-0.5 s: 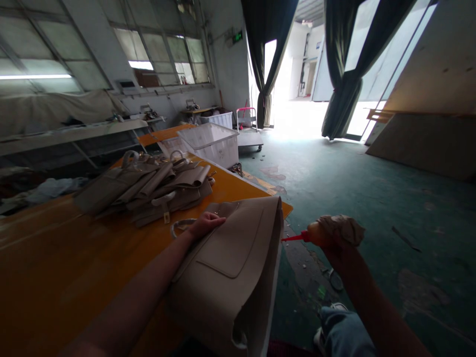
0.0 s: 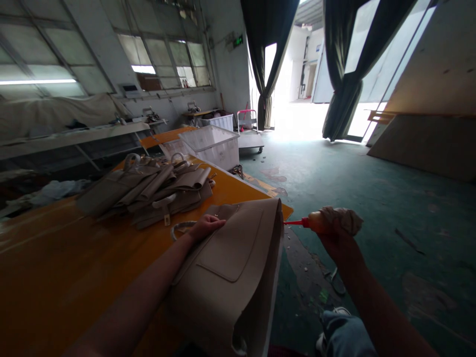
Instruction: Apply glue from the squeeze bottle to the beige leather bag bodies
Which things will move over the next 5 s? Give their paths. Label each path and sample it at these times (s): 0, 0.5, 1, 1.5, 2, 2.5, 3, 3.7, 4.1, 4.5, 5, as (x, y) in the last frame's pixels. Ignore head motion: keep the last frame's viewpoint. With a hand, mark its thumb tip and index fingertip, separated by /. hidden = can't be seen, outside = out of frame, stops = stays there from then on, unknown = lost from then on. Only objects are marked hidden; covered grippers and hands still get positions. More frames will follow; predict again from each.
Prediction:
beige leather bag body: (231, 273) (230, 273) (229, 270) (229, 271) (230, 271) (231, 273) (230, 274) (233, 270) (235, 265) (233, 264) (247, 242)
glue squeeze bottle with red nozzle: (326, 221) (327, 229) (322, 229) (322, 225) (324, 225) (323, 242) (321, 260) (324, 301) (324, 337) (329, 346) (365, 320)
left hand: (229, 224)/(221, 231) (229, 222)/(216, 231) (229, 223)/(218, 231) (229, 222)/(216, 232) (229, 222)/(216, 231) (229, 223)/(218, 232) (229, 224)/(219, 232) (229, 225)/(219, 231) (230, 223)/(218, 230) (230, 223)/(216, 230) (225, 217)/(227, 204)
right hand: (330, 221)/(342, 224) (339, 225)/(340, 225) (343, 223)/(330, 219) (334, 218)/(334, 221) (333, 219)/(330, 211) (334, 236)/(329, 226) (335, 254)/(325, 242) (337, 291)/(325, 279) (331, 314)/(327, 315) (340, 326)/(330, 317) (378, 316)/(360, 294)

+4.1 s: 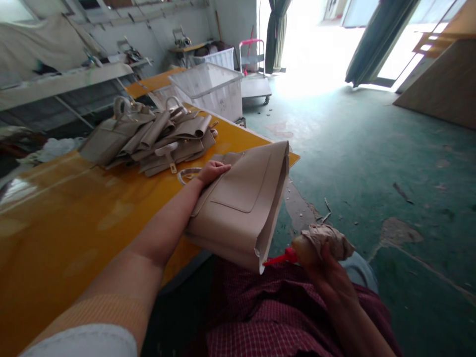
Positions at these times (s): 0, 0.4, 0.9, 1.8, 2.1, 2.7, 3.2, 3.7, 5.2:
beige leather bag body: (240, 203) (239, 202) (252, 180) (248, 171) stops
glue squeeze bottle with red nozzle: (312, 249) (314, 254) (350, 238) (342, 200) (334, 201) (329, 219) (339, 219) (342, 216) (336, 223)
left hand: (235, 167)/(223, 174) (235, 167)/(222, 174) (231, 155)/(232, 143) (223, 169)/(210, 171) (223, 169)/(208, 171) (222, 170)/(208, 172) (223, 171)/(207, 171) (225, 171)/(205, 168) (227, 172)/(212, 171)
right hand: (322, 234)/(317, 236) (327, 243)/(319, 238) (362, 236)/(351, 221) (356, 188)/(352, 192) (346, 188)/(346, 193) (340, 207)/(340, 206) (362, 207)/(349, 205) (364, 211)/(355, 202) (351, 220)/(349, 206)

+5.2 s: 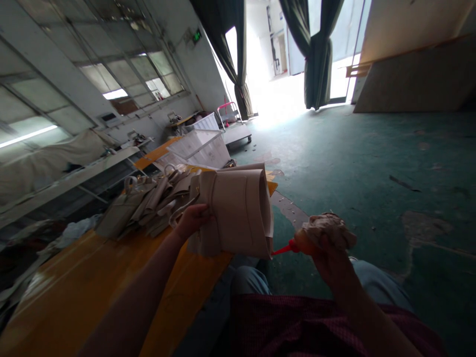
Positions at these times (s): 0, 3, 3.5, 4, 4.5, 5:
beige leather bag body: (232, 211) (214, 240) (215, 254) (214, 257) stops
glue squeeze bottle with red nozzle: (315, 238) (292, 284) (316, 225) (306, 214) (298, 205) (300, 218)
left hand: (215, 217)/(203, 220) (194, 225)/(195, 212) (186, 250)/(186, 232) (179, 255)/(178, 242) stops
right hand: (321, 233)/(323, 219) (309, 271)/(296, 252) (328, 211)/(324, 214) unknown

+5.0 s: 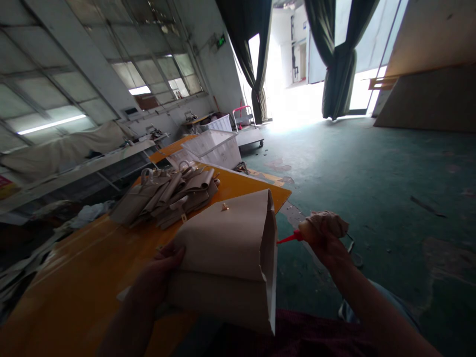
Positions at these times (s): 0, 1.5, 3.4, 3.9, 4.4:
beige leather bag body: (225, 258) (227, 259) (248, 159) (253, 205) (252, 207)
glue squeeze bottle with red nozzle: (315, 229) (332, 298) (366, 244) (344, 222) hidden
left hand: (191, 251)/(190, 240) (195, 263)/(191, 249) (221, 154)/(221, 153) (228, 215)/(231, 208) (230, 217)/(232, 211)
right hand: (323, 220)/(318, 215) (330, 276)/(336, 278) (382, 236)/(367, 228) (353, 215)/(346, 213) unknown

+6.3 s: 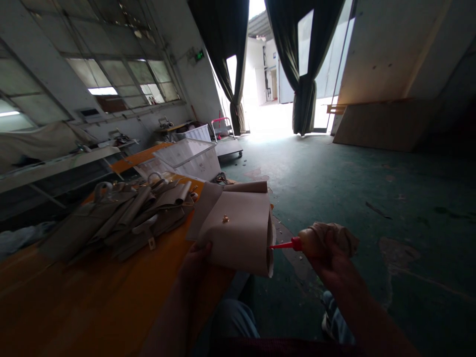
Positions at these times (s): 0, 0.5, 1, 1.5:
glue squeeze bottle with red nozzle: (318, 241) (320, 240) (329, 245) (325, 252)
right hand: (324, 226)/(323, 229) (327, 226)/(323, 226) (343, 234)/(333, 223) (335, 241)/(331, 229)

